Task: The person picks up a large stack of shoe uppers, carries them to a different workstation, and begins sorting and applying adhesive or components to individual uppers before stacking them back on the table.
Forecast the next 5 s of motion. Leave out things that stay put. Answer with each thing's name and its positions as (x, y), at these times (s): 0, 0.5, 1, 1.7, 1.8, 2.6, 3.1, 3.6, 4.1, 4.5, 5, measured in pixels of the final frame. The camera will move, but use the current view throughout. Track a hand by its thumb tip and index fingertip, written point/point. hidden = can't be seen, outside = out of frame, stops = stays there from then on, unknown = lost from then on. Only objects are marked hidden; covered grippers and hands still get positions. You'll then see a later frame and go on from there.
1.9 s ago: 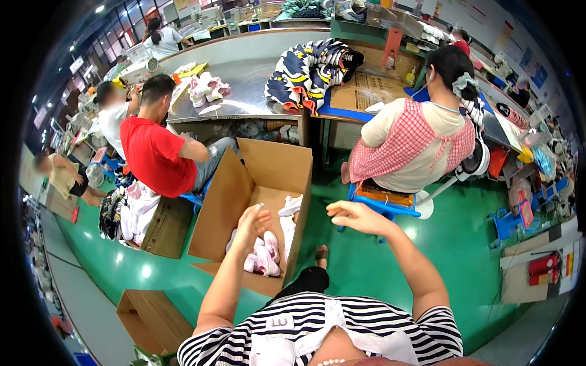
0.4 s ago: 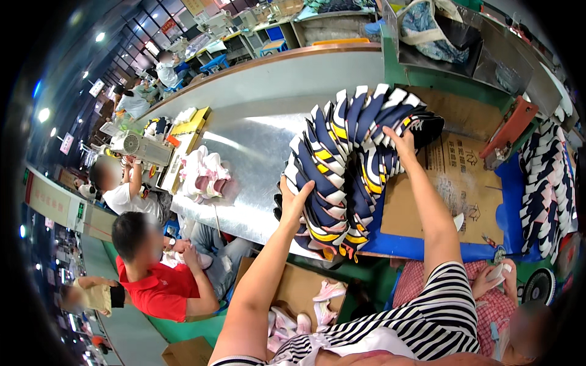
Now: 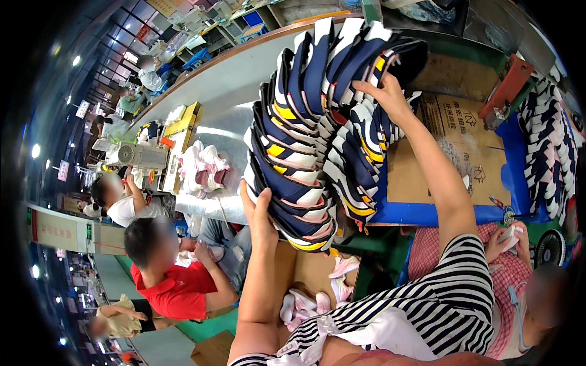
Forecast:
long stack of navy and white shoe uppers: (302, 128) (289, 143) (288, 150) (288, 155) (289, 155) (270, 159) (257, 150) (248, 163) stops
stack of navy, white and yellow shoe uppers: (362, 156) (362, 156) (362, 156) (362, 156) (362, 156) (362, 156) (362, 156) (362, 156) (364, 149) (349, 144) (290, 150)
left hand: (268, 190)/(252, 177) (270, 197)/(255, 190) (249, 202)/(256, 195) (254, 198)/(259, 192) (254, 198)/(258, 193) (253, 184)/(249, 181) (243, 179)/(242, 177) (225, 205)/(219, 205) (370, 192)/(337, 183) (357, 208)/(310, 192) (285, 193)/(266, 189)
right hand: (358, 86)/(358, 81) (328, 96)/(327, 93) (334, 95)/(334, 94) (346, 78)/(333, 81) (344, 79)/(332, 82) (292, 91)/(289, 88) (272, 109)/(282, 99) (316, 112)/(317, 96) (394, 118)/(395, 117) (376, 109)/(378, 104) (294, 94)/(301, 101)

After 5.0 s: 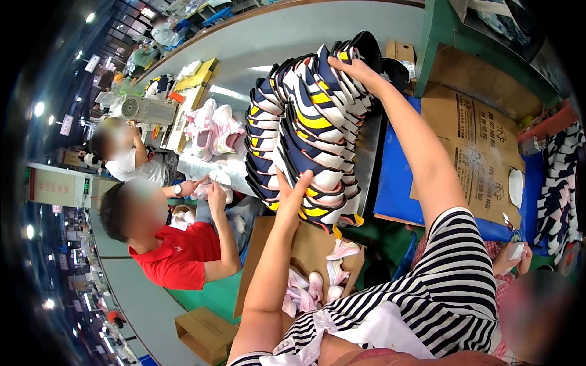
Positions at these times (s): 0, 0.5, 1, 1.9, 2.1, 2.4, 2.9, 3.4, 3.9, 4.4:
long stack of navy and white shoe uppers: (343, 188) (347, 184) (359, 207) hidden hidden hidden hidden hidden hidden (110, 272)
stack of navy, white and yellow shoe uppers: (319, 124) (316, 129) (323, 131) (309, 229) (262, 348) outside outside (157, 358) (120, 308) (111, 272)
left hand: (308, 174)/(284, 163) (279, 176)/(287, 172) (303, 175)/(319, 173) (254, 325)/(252, 262) outside outside outside outside (131, 331)/(133, 321) unknown
right hand: (331, 62)/(335, 72) (386, 82)/(391, 85) (355, 89)/(354, 88) (340, 171)/(330, 158) (291, 282)/(280, 256) outside outside/(205, 362) (144, 336)/(144, 330) (117, 292)/(116, 287) (105, 259)/(107, 257)

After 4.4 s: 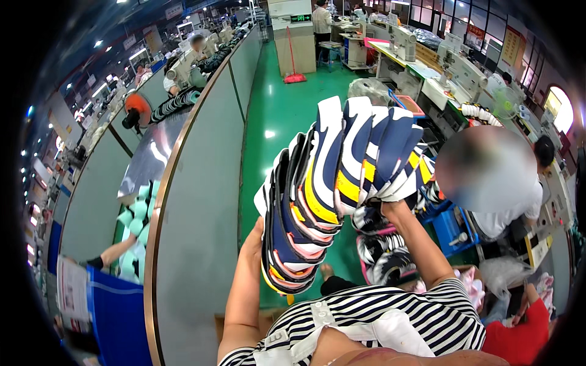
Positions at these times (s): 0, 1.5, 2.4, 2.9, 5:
long stack of navy and white shoe uppers: (366, 209) (263, 41) (250, 27) (247, 25) (304, 16)
stack of navy, white and yellow shoe uppers: (320, 178) (250, 40) (240, 24) (238, 23) (302, 14)
right hand: (384, 176)/(374, 170) (267, 35)/(265, 37) (253, 24)/(252, 25) (250, 23)/(248, 24) (306, 14)/(307, 15)

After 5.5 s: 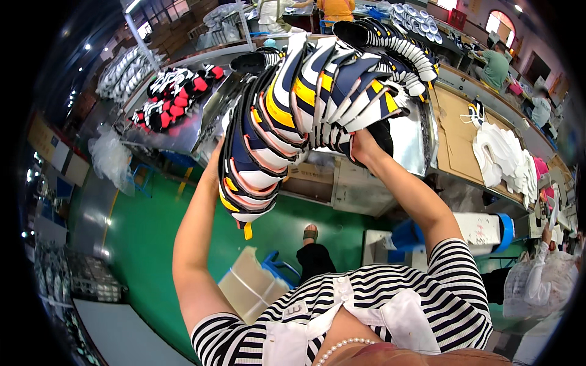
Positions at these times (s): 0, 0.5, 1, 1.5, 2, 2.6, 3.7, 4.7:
long stack of navy and white shoe uppers: (325, 142) (317, 116) (311, 96) stops
stack of navy, white and yellow shoe uppers: (284, 110) (295, 91) (288, 78) (282, 77) (291, 72) (340, 134) (351, 144) (355, 232)
right hand: (347, 116)/(334, 116) (332, 103)/(329, 103) (342, 88)/(350, 94) (326, 62)/(318, 53) (346, 61)/(333, 43) (391, 128)/(378, 115) (389, 134)/(380, 114) (346, 263)/(369, 253)

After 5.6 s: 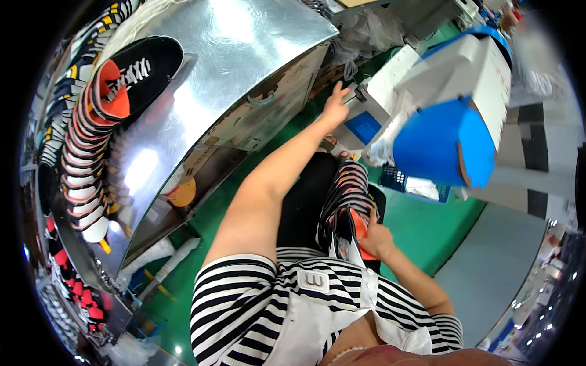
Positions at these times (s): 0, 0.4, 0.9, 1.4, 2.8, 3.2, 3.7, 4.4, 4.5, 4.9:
stack of navy, white and yellow shoe uppers: (348, 210) (344, 205) (341, 219) (347, 238) (357, 250) stops
laced shoe upper with yellow heel tab: hidden hidden hidden hidden (348, 151) (358, 147) (303, 200) (339, 142) (339, 143) (352, 135)
laced shoe upper with yellow heel tab: hidden hidden hidden hidden (340, 206) (346, 194) (349, 195) (356, 195) (357, 191) (352, 182)
left hand: (340, 107)/(337, 84) (350, 90)/(352, 79) (374, 193)/(370, 196) (363, 253)/(354, 260) (368, 161)/(363, 163) (366, 125)/(363, 129) (341, 200)/(336, 187) (370, 157)/(368, 144) (367, 152)/(365, 139) (362, 116)/(365, 119)
right hand: (348, 237)/(377, 207) (349, 234)/(372, 210) (340, 229)/(364, 208) (364, 235)/(369, 223) (379, 167)/(366, 171) (384, 148)/(373, 152) (382, 162)/(368, 168) (368, 161)/(376, 155) (376, 158)/(372, 157) (387, 138)/(381, 143)

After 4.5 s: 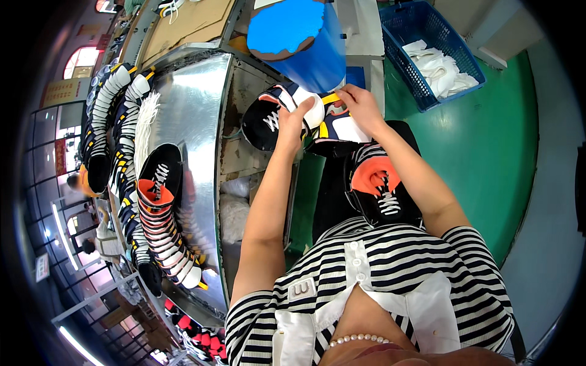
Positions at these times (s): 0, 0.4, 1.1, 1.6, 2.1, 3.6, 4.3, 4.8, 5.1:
laced shoe upper with yellow heel tab: (279, 114) (292, 100) (175, 99) stops
laced shoe upper with yellow heel tab: (341, 133) (334, 129) (324, 132) (286, 138) (301, 98) (189, 60) stops
laced shoe upper with yellow heel tab: hidden hidden hidden hidden hidden (368, 136) (282, 165) (291, 102) (301, 102)
laced shoe upper with orange lining: hidden hidden hidden hidden hidden (370, 110) (332, 141) (329, 145) (333, 140)
left hand: (313, 99)/(310, 92) (295, 79)/(303, 78) (196, 70)/(184, 80) (314, 121)/(320, 118) (314, 85)/(321, 85) (357, 164)/(392, 156) (282, 144)/(303, 141) (316, 95)/(322, 94) (309, 80)/(318, 83)
right hand: (335, 95)/(337, 97) (333, 73)/(333, 80) (351, 99)/(348, 104) (327, 122)/(333, 106) (341, 82)/(341, 85) (393, 115)/(395, 80) (350, 114)/(347, 109) (339, 95)/(339, 100) (338, 85)/(336, 90)

